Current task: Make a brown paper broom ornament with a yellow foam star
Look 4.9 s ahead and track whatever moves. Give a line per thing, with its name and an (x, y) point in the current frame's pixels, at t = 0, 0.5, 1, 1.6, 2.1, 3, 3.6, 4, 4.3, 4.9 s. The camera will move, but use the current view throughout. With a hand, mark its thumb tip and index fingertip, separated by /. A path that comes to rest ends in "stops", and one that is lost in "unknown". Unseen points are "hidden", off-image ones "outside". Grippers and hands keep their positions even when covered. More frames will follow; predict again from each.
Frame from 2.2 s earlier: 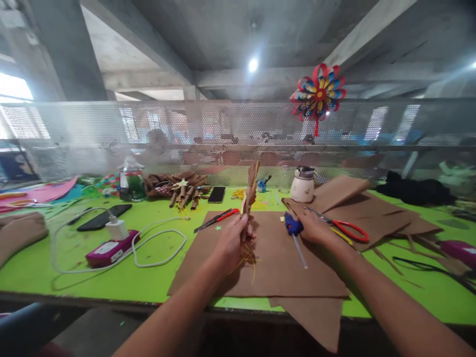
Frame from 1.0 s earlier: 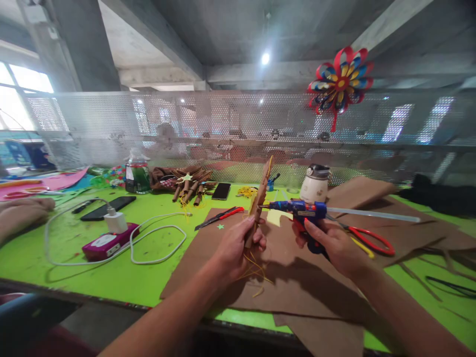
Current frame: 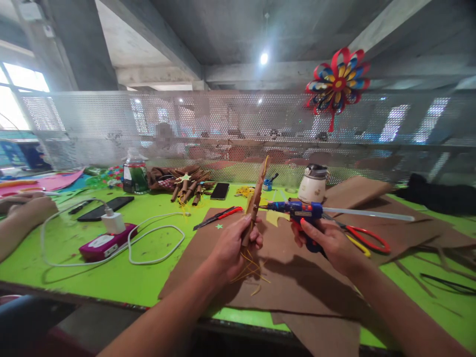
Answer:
brown paper broom ornament with yellow star: (254, 204) (249, 203) (249, 207) (250, 203) (258, 202) (266, 209) (254, 209) (251, 208) (249, 208) (251, 205)
blue hot glue gun: (302, 213) (310, 223) (407, 228) (350, 237) (311, 244) stops
left hand: (251, 217)/(261, 223) (248, 213)/(255, 217) (250, 215)/(256, 218) (250, 215)/(255, 218) (252, 217)/(261, 225) (260, 223)/(269, 231) (256, 219)/(259, 232) (253, 219)/(255, 233) (254, 218)/(255, 227) (255, 220)/(254, 233)
right hand: (301, 224)/(298, 237) (301, 228)/(300, 223) (356, 237)/(338, 233) unknown

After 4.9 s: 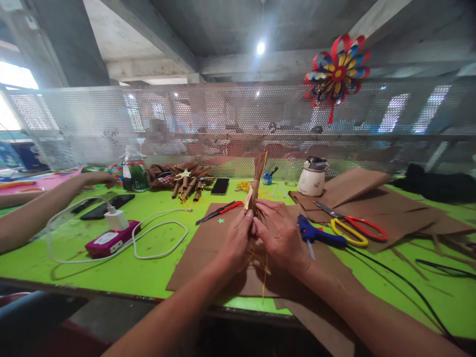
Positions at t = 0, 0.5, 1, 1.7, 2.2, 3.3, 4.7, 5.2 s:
brown paper broom ornament with yellow star: (252, 198) (253, 198) (251, 198) (251, 196) (258, 196) (267, 202) (254, 203) (258, 209)
blue hot glue gun: (312, 231) (312, 231) (312, 231) (312, 231) (312, 231) (312, 231) (308, 229) (303, 228)
left hand: (256, 213)/(256, 225) (257, 213)/(256, 226) (255, 212)/(256, 223) (251, 209)/(255, 218) (257, 212)/(259, 219) (259, 222)/(260, 215) (251, 217)/(249, 213) (254, 221)/(252, 217)
right hand: (258, 221)/(253, 207) (258, 222)/(255, 204) (259, 222)/(256, 202) (284, 196)/(279, 191) (293, 189)/(287, 191) (279, 200)/(278, 198) (322, 239)/(310, 231) (298, 241)/(296, 248)

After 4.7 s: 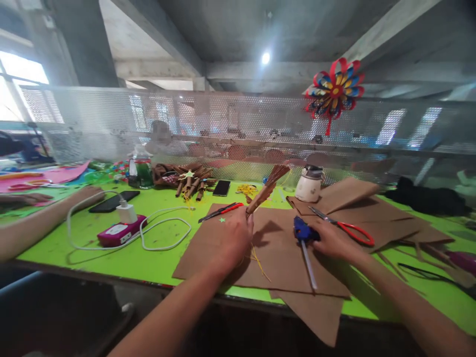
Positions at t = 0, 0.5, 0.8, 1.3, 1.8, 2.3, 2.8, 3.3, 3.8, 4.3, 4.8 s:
brown paper broom ornament with yellow star: (255, 204) (258, 210) (260, 212) (261, 212) (261, 213) (261, 212) (261, 212) (249, 197) (258, 204) (263, 209) (261, 210)
blue hot glue gun: (303, 231) (298, 227) (299, 228) (298, 228) (297, 227) (299, 227) (308, 226) (304, 217) (297, 228) stops
left hand: (252, 217)/(250, 213) (254, 220)/(252, 217) (257, 222)/(256, 216) (257, 223)/(257, 221) (256, 224)/(256, 220) (257, 223)/(256, 220) (256, 224)/(256, 220) (246, 213)/(246, 213) (253, 217)/(253, 213) (257, 222)/(257, 217) (255, 221)/(256, 215)
right hand: (315, 241)/(305, 233) (293, 237)/(292, 245) (294, 236)/(292, 245) (292, 236)/(293, 250) (292, 237)/(295, 252) (293, 237)/(297, 256) (302, 237)/(299, 245) (303, 225)/(305, 221) (291, 196)/(287, 193) (280, 210)/(278, 211) (268, 219)/(266, 218)

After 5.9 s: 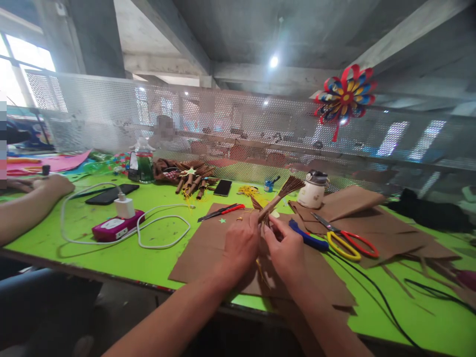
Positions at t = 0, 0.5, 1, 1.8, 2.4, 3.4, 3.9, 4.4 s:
brown paper broom ornament with yellow star: (263, 212) (262, 212) (260, 212) (259, 201) (259, 201) (262, 206) (258, 201) (256, 196)
left hand: (257, 224)/(257, 221) (255, 225)/(255, 221) (253, 224)/(255, 220) (258, 211)/(259, 224) (260, 212)/(261, 225) (270, 224)/(271, 222) (265, 219)/(265, 218) (263, 213)/(262, 215)
right hand: (266, 226)/(265, 216) (262, 226)/(263, 214) (260, 227)/(262, 212) (275, 208)/(276, 221) (264, 220)/(260, 221) (283, 214)/(277, 212) (259, 237)/(251, 241) (251, 241)/(254, 246)

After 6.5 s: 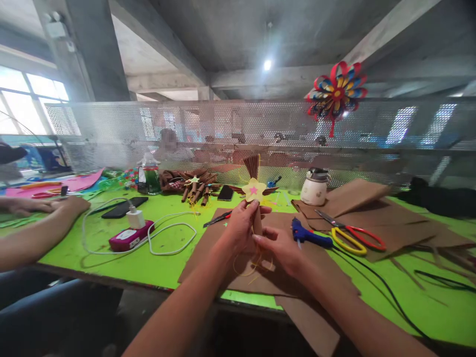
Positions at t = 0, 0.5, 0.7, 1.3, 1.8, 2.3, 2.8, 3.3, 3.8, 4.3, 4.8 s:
brown paper broom ornament with yellow star: (254, 191) (249, 190) (246, 190) (243, 189) (241, 192) (245, 193) (246, 192) (242, 190) (256, 192) (265, 195) (260, 192)
left hand: (259, 201)/(259, 203) (254, 199)/(253, 200) (251, 198)/(252, 199) (251, 196)/(247, 196) (250, 198)/(247, 200) (255, 200)/(251, 203) (253, 199)/(250, 201) (250, 197)/(248, 199) (261, 201)/(259, 203) (270, 208)/(264, 214) (262, 201)/(260, 208)
right hand: (254, 238)/(251, 236) (248, 250)/(255, 253) (247, 251)/(254, 256) (253, 243)/(254, 243) (250, 248)/(249, 256) (250, 258)/(251, 267) (252, 269)/(255, 275) (248, 281)/(256, 287) (292, 184)/(291, 190) (292, 166)/(293, 172) (279, 204)/(278, 201)

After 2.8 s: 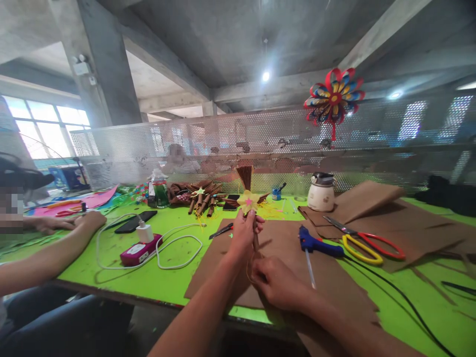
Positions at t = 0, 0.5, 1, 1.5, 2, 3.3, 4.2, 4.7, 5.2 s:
brown paper broom ornament with yellow star: (248, 202) (244, 200) (257, 201) (266, 204) (261, 201) (269, 210) (270, 214) (277, 215) (277, 211)
left hand: (255, 208)/(253, 211) (252, 207)/(251, 209) (262, 211)/(261, 213) (271, 218)/(267, 224) (263, 211)/(262, 217) (263, 224)/(264, 219) (264, 226)/(266, 222) (266, 233)/(271, 228) (273, 230)/(276, 230)
right hand: (258, 282)/(261, 288) (254, 295)/(263, 302) (292, 192)/(293, 198) (291, 175)/(292, 180) (281, 214)/(280, 210) (294, 183)/(299, 199) (292, 201)/(293, 205) (275, 223)/(275, 233) (275, 219)/(272, 216)

